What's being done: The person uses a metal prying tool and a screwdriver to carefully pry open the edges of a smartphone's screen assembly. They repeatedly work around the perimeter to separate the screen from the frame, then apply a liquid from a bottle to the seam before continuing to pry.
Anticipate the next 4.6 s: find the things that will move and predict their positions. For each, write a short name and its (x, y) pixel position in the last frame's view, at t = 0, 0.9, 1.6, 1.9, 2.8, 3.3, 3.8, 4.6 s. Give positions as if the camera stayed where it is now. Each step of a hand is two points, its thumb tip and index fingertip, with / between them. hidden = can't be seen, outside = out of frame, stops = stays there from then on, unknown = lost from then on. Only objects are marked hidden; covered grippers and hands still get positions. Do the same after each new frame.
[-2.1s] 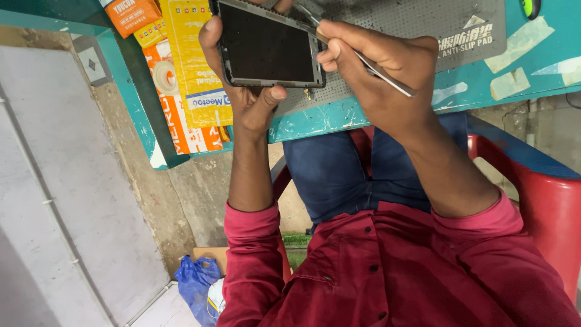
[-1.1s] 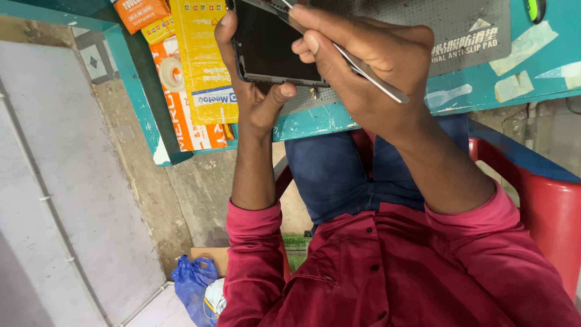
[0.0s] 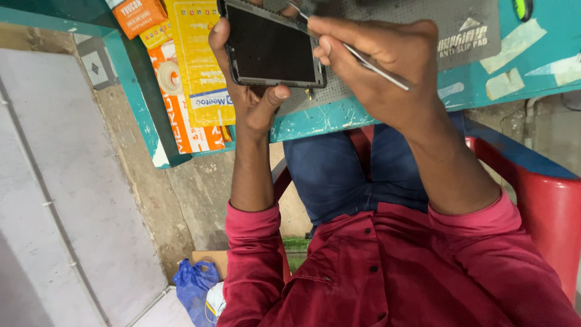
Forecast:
smartphone frame with black panel: (272, 45) (269, 47) (218, 54) (257, 72) (284, 66) (286, 66) (285, 59) (275, 54)
metal tweezers: (351, 49) (359, 61) (356, 58) (332, 80) stops
green and black toothbrush: (523, 8) (523, 8) (523, 8) outside (351, 3) (362, 7) (364, 79) (358, 129)
left hand: (291, 95)/(223, 27) (289, 97)/(229, 16) (173, 70)/outside (207, 68)/(268, 20) (247, 64)/(303, 47) (248, 66)/(299, 51) (246, 54)/(293, 35) (235, 54)/(281, 26)
right hand: (327, 41)/(321, 24) (345, 56)/(338, 33) (388, 45)/(367, 13) outside (320, 8)/(298, 3) (348, 16)/(315, 13) (339, 73)/(312, 69) (332, 124)/(316, 116)

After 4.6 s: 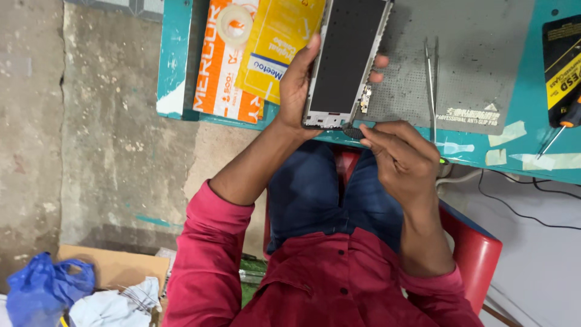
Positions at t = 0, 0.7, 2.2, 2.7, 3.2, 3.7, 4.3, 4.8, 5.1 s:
smartphone frame with black panel: (348, 56) (336, 53) (356, 67) (355, 75) (356, 76) (362, 83) (361, 89) (357, 85) (360, 84)
green and black toothbrush: (396, 147) (384, 138) (406, 43) (429, 17) outside outside outside outside (549, 47)
left hand: (312, 36)/(366, 38) (302, 33)/(353, 33) (338, 37)/(364, 57) (342, 34)/(381, 59) (340, 37)/(389, 56) (347, 42)/(396, 58) (345, 47)/(392, 67) stops
right hand: (365, 136)/(363, 124) (360, 126)/(352, 116) (354, 73)/(335, 73) (375, 70)/(351, 68) (401, 32)/(383, 35) (433, 14)/(410, 27) (431, 12)/(408, 17) (463, 14)/(440, 15) (518, 44)/(509, 6)

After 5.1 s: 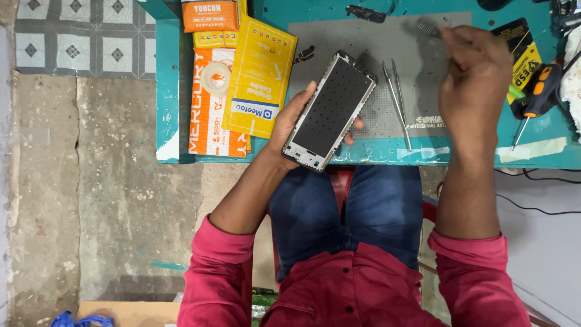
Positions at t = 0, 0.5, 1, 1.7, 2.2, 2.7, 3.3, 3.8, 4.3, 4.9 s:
smartphone frame with black panel: (330, 111) (331, 116) (335, 123) (331, 133) (363, 126) (359, 122) (350, 110) (346, 108) stops
metal tweezers: (397, 104) (397, 104) (397, 104) (397, 104) (395, 106) (436, 130) (459, 128) (424, 74) hidden hidden
green and black toothbrush: (474, 62) (486, 58) stops
left hand: (310, 83)/(356, 93) (310, 94)/(350, 103) (310, 111)/(339, 94) (350, 193)/(341, 83) (371, 197)/(368, 82) (367, 196)/(373, 82) (362, 183)/(358, 79) (353, 178)/(342, 70) (353, 181)/(340, 59) (352, 184)/(339, 62)
right hand: (459, 59)/(441, 32) (360, 128)/(357, 112) (342, 166)/(331, 159) (345, 173)/(328, 175) (392, 130)/(406, 125) (448, 144)/(452, 139) (432, 117)/(441, 112) (404, 75)/(397, 68) (363, 62)/(354, 63) (356, 62)/(361, 74)

